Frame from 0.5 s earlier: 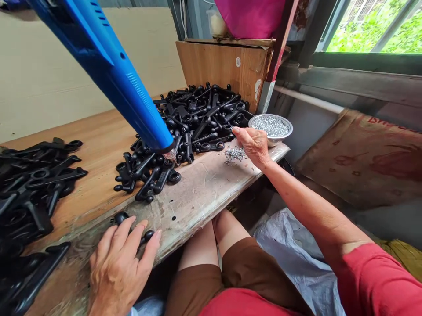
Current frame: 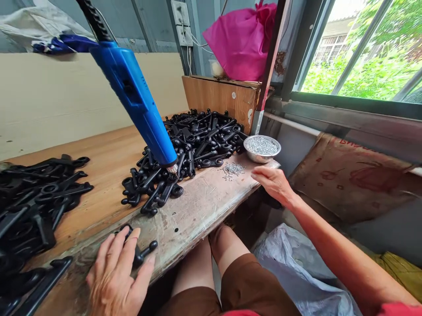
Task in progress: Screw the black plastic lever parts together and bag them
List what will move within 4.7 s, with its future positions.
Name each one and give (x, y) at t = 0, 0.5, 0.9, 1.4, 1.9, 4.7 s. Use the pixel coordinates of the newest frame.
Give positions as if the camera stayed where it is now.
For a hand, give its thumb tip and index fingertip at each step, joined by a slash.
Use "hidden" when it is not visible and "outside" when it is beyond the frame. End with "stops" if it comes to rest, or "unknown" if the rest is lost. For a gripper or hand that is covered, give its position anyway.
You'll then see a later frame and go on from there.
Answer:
black plastic lever: (137, 248) (136, 249) (145, 253) (143, 256) (151, 254) (92, 243)
left hand: (144, 254)/(138, 225) (110, 260)/(133, 242) (121, 271)/(138, 250) (114, 275)/(132, 259) (133, 268)/(137, 265) (122, 250)/(140, 241)
right hand: (252, 174)/(250, 177) (254, 187)/(253, 193) (228, 205)/(230, 211) (123, 249)/(134, 255) (138, 254)/(135, 254) unknown

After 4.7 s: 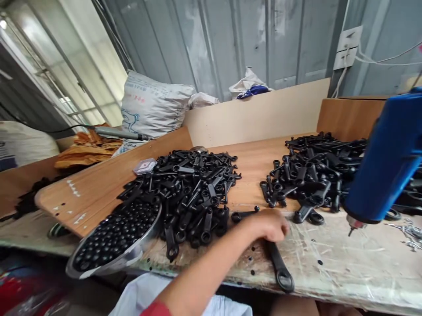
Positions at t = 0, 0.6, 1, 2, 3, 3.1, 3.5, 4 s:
black plastic lever: (245, 214) (245, 214) (245, 214) (245, 214) (244, 209) (244, 203) (245, 196) (245, 188)
black plastic lever: (278, 262) (281, 252) (280, 248) (272, 247) (251, 216) (251, 209) (250, 200) (248, 194)
left hand: (271, 236)/(284, 240) (276, 261)/(280, 261) (274, 254)/(289, 259) (266, 253)/(281, 263) (246, 220)/(255, 217) (245, 215)/(254, 213) (244, 205)/(252, 202) (243, 198)/(250, 194)

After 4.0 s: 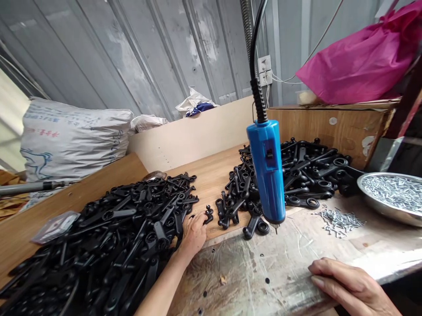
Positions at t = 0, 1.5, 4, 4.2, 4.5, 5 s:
black plastic lever: hidden (230, 251) (213, 249) stops
black plastic lever: hidden (202, 289) (216, 270) stops
black plastic lever: hidden (208, 303) (217, 290) stops
left hand: (201, 226)/(209, 219) (194, 298)/(209, 294) (227, 286)/(221, 250) (228, 288)/(221, 250) (230, 293)/(222, 254) (230, 286)/(223, 253)
right hand: (313, 278)/(310, 282) (236, 264)/(235, 269) (344, 215)/(346, 211) (343, 215)/(342, 218) (323, 224)/(317, 227) (245, 258)/(247, 265)

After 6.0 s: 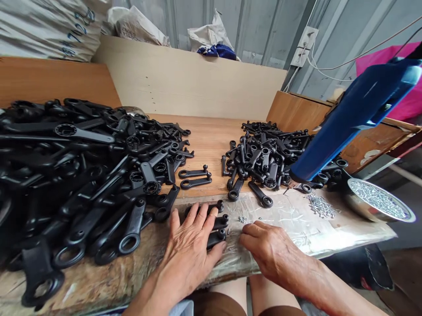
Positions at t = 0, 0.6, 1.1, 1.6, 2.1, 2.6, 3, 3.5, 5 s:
black plastic lever: (206, 209) (208, 209) (198, 215) stops
black plastic lever: (212, 223) (207, 224) (198, 230) stops
black plastic lever: (211, 239) (206, 241) (195, 248) stops
left hand: (217, 239)/(215, 211) (235, 256)/(214, 210) (227, 265)/(209, 217) (232, 264)/(209, 218) (231, 260)/(210, 216) (226, 258)/(210, 219) (231, 260)/(209, 218) stops
right hand: (254, 245)/(248, 254) (253, 252)/(251, 260) (221, 213)/(222, 223) (212, 206)/(210, 212) (224, 208)/(216, 214) (233, 243)/(231, 248) (234, 236)/(231, 245) (214, 219)/(210, 224) (240, 236)/(241, 251)

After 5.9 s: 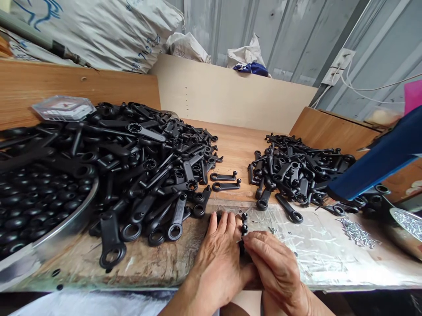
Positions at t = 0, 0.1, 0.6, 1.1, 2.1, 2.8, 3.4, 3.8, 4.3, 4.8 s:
left hand: (256, 256)/(240, 221) (257, 259)/(239, 221) (249, 253)/(242, 223) (249, 253)/(244, 223) (253, 252)/(239, 219) (248, 251)/(236, 218) (255, 266)/(232, 219) (262, 267)/(233, 220) (252, 260)/(236, 220) (254, 271)/(230, 216)
right hand: (255, 245)/(244, 250) (259, 244)/(247, 248) (244, 245)/(242, 252) (241, 249)/(234, 249) (264, 237)/(253, 239) (267, 236)/(264, 244) (266, 243)/(260, 249) (259, 235)/(257, 246) (245, 239)/(236, 246) (277, 231)/(264, 226)

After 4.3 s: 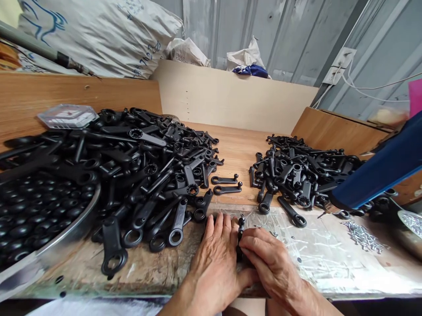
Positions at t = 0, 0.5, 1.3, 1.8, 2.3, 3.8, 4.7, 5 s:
black plastic lever: (225, 180) (225, 180) (227, 178) (224, 179) (224, 194) (228, 204) (228, 208) (227, 208)
black plastic lever: (228, 190) (228, 190) (228, 186) (225, 186) (224, 201) (228, 213) (229, 218) (230, 217)
black plastic lever: (227, 255) (227, 255) (227, 255) (227, 255) (227, 255) (227, 255) (221, 258) (221, 261)
left hand: (254, 266)/(238, 224) (257, 278)/(232, 220) (239, 191)/(234, 182) (238, 189)/(232, 178) (233, 202)/(232, 195) (230, 217)/(238, 204) (217, 271)/(222, 214) (232, 286)/(228, 218)
right hand: (246, 245)/(238, 252) (279, 236)/(267, 231) (305, 234)/(293, 231) (297, 236)/(285, 233) (302, 238)/(288, 237) (254, 204)/(243, 208) (242, 260)/(238, 262) (247, 257)/(243, 265)

